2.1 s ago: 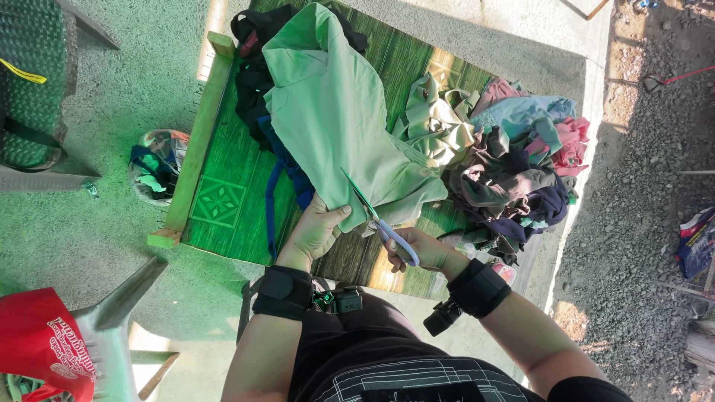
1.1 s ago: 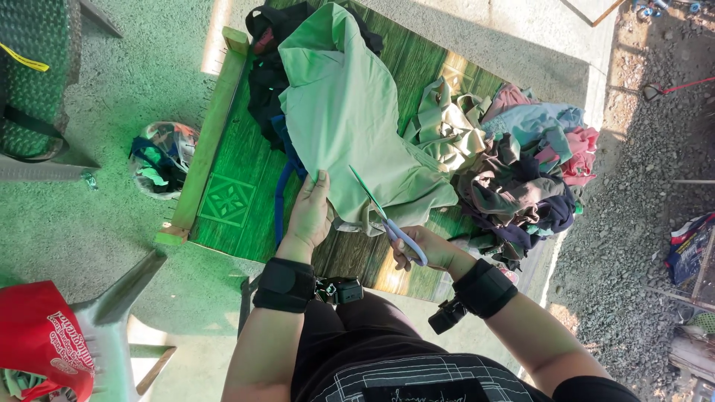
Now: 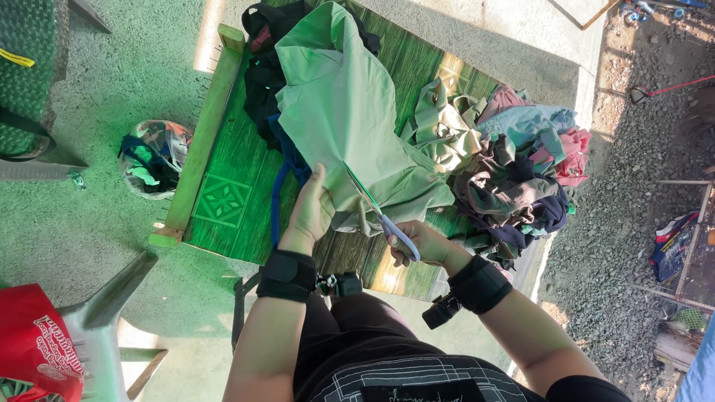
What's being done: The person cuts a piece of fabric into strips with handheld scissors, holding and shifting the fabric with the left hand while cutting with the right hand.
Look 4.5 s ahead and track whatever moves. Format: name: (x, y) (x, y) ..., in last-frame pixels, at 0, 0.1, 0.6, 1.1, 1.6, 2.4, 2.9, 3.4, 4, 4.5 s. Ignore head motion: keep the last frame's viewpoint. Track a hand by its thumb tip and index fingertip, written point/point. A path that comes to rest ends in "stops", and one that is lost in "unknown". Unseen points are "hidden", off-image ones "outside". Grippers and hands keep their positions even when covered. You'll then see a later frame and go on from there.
pale green fabric with purple lettering: (346, 125) (347, 126) (351, 126) (352, 126) (351, 122) (351, 117) (355, 120) (354, 126) (368, 151) (358, 155)
scissors with lavender handles: (381, 216) (382, 216) (381, 209) (380, 207) (372, 189) (367, 176) (374, 189) (384, 201) (405, 222) (405, 228)
left hand: (328, 169)/(337, 158) (316, 156)/(335, 155) (342, 169)/(336, 147) (325, 154)/(333, 144) (341, 166)/(343, 145) (344, 161)/(337, 135) (312, 131)/(323, 128) (303, 114)/(319, 99) (359, 133)/(342, 112) (325, 125)/(337, 117)
right hand: (388, 239)/(393, 248) (390, 240)/(394, 249) (387, 232)/(392, 242) (385, 233)/(392, 243) (379, 212)/(384, 225) (376, 197)/(378, 211) (382, 215)/(387, 229) (392, 235)/(398, 236) (415, 263)/(420, 261) (413, 259)/(419, 260)

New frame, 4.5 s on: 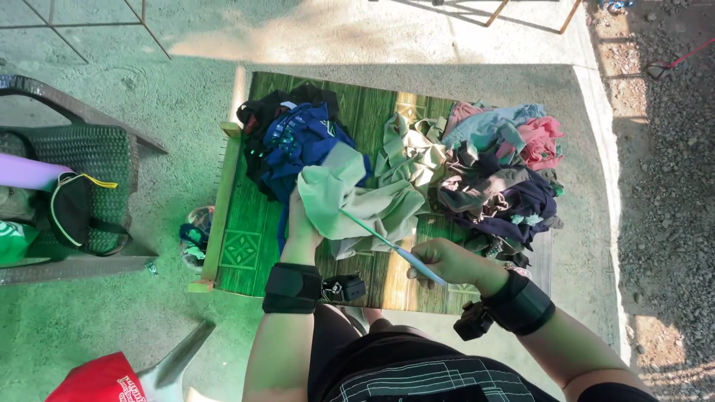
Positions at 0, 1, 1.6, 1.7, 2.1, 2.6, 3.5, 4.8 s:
scissors with lavender handles: (397, 248) (402, 248) (393, 241) (394, 246) (395, 246) (385, 231) (398, 245) (389, 241)
left hand: (306, 178)/(316, 170) (340, 202)/(340, 171) (301, 192)/(320, 190) (298, 191)/(320, 181) (345, 209)/(337, 172) (354, 216)/(340, 172) (324, 191)/(339, 182) (339, 208)/(348, 181)
right hand: (410, 276)/(418, 276) (416, 272)/(415, 274) (405, 269)/(405, 269) (404, 271)/(408, 272) (404, 275)/(403, 272) (405, 260)/(391, 262) (410, 276)/(414, 275) (402, 276)/(407, 272)

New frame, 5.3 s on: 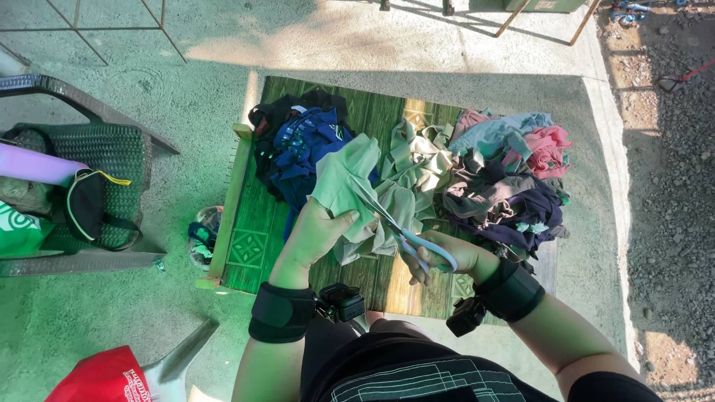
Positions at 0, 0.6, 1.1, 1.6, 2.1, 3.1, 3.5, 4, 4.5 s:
pale green fabric with purple lettering: (352, 184) (350, 186) (351, 194) (360, 152) (360, 172) (378, 195) (378, 196) (373, 194) (372, 189)
scissors with lavender handles: (397, 230) (382, 218) (388, 223) (412, 223) (426, 250) (417, 247) (419, 242) (414, 252) (423, 265)
left hand: (359, 214)/(358, 178) (363, 219)/(364, 183) (330, 193)/(343, 177) (338, 185)/(339, 166) (336, 172)/(363, 158) (378, 192)/(388, 188) (381, 207)/(391, 199) (381, 212)/(387, 201) (373, 224)/(381, 206)
right hand: (423, 256)/(417, 269) (406, 244)/(394, 259) (403, 249)/(401, 259) (415, 258)/(417, 252) (429, 273)/(430, 275) (422, 270)/(416, 273) (430, 264)/(416, 267) (418, 270)/(420, 286) (426, 289)/(428, 295)

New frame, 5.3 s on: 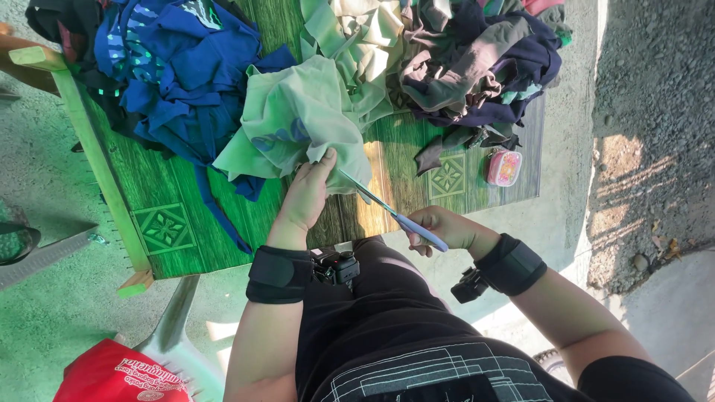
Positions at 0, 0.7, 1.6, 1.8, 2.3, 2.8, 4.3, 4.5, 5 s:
pale green fabric with purple lettering: (296, 123) (309, 127) (312, 130) (314, 127) (359, 141) (376, 88) (398, 76) (401, 64) (394, 71)
scissors with lavender handles: (395, 214) (389, 192) (390, 195) (394, 192) (423, 210) (410, 216) (408, 173) (404, 173) (402, 178)
left hand: (329, 152)/(341, 153) (323, 158)/(349, 143) (322, 157)/(345, 144) (331, 153)/(360, 145) (370, 152)/(394, 138) (372, 74)/(382, 53) (376, 58)/(403, 74) (384, 73)/(401, 63) (376, 106)/(389, 68)
right hand: (407, 244)/(414, 245) (407, 221)/(397, 222) (402, 224)/(391, 219) (405, 222)/(395, 220) (429, 239)/(433, 240) (412, 246)/(414, 246) (406, 205)/(396, 205) (407, 205)/(394, 205) (413, 209)/(394, 213)

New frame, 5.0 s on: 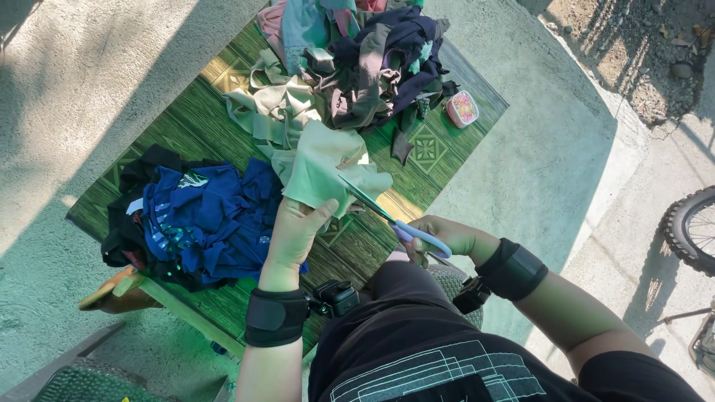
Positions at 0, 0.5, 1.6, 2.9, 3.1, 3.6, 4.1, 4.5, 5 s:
left hand: (333, 201)/(323, 167) (341, 214)/(338, 180) (351, 211)/(345, 178) (328, 192)/(326, 168) (344, 205)/(339, 180) (329, 200)/(328, 175) (303, 180)/(316, 161) (310, 189)/(315, 166) (329, 190)/(322, 164)
right hand: (417, 244)/(409, 250) (413, 243)/(404, 249) (407, 241)/(398, 244) (402, 248)/(404, 249) (401, 240)/(398, 244) (396, 246)/(401, 248) (405, 249)/(407, 250) (407, 245)/(402, 247) (407, 239)/(401, 246)

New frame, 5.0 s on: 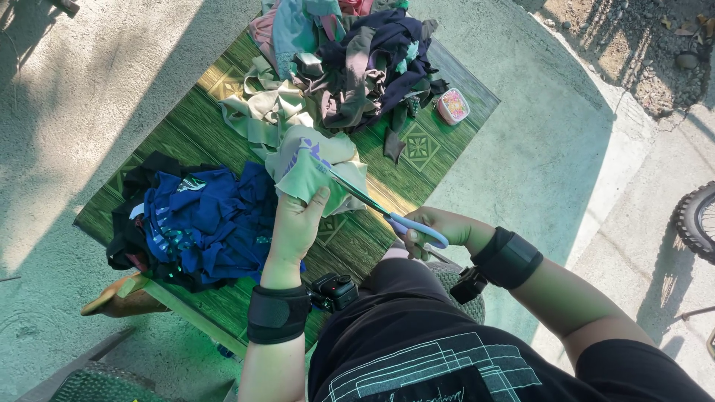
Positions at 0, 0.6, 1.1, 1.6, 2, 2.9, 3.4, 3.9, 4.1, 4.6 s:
pale green fabric with purple lettering: (313, 168) (316, 169) (316, 170) (315, 175) (320, 179) (302, 164) (296, 154) (279, 169) (286, 171) (291, 170)
scissors with lavender handles: (388, 214) (375, 208) (392, 218) (390, 220) (379, 217) (371, 205) (385, 212) (396, 216) (389, 215) (397, 219)
left hand: (328, 189)/(321, 164) (337, 195)/(335, 173) (283, 175)/(304, 178) (282, 186)/(309, 165) (287, 187)/(315, 170) (344, 200)/(336, 174) (285, 188)/(281, 156) (251, 177)/(276, 157) (291, 188)/(297, 181) (273, 208)/(278, 217)
right hand: (408, 236)/(403, 243) (393, 231)/(396, 239) (410, 247)/(415, 247) (411, 246)/(408, 243) (396, 244)/(403, 242) (388, 231)/(393, 234) (402, 241)/(402, 239) (414, 240)/(417, 241) (406, 235)/(410, 235) (416, 235)/(418, 236)

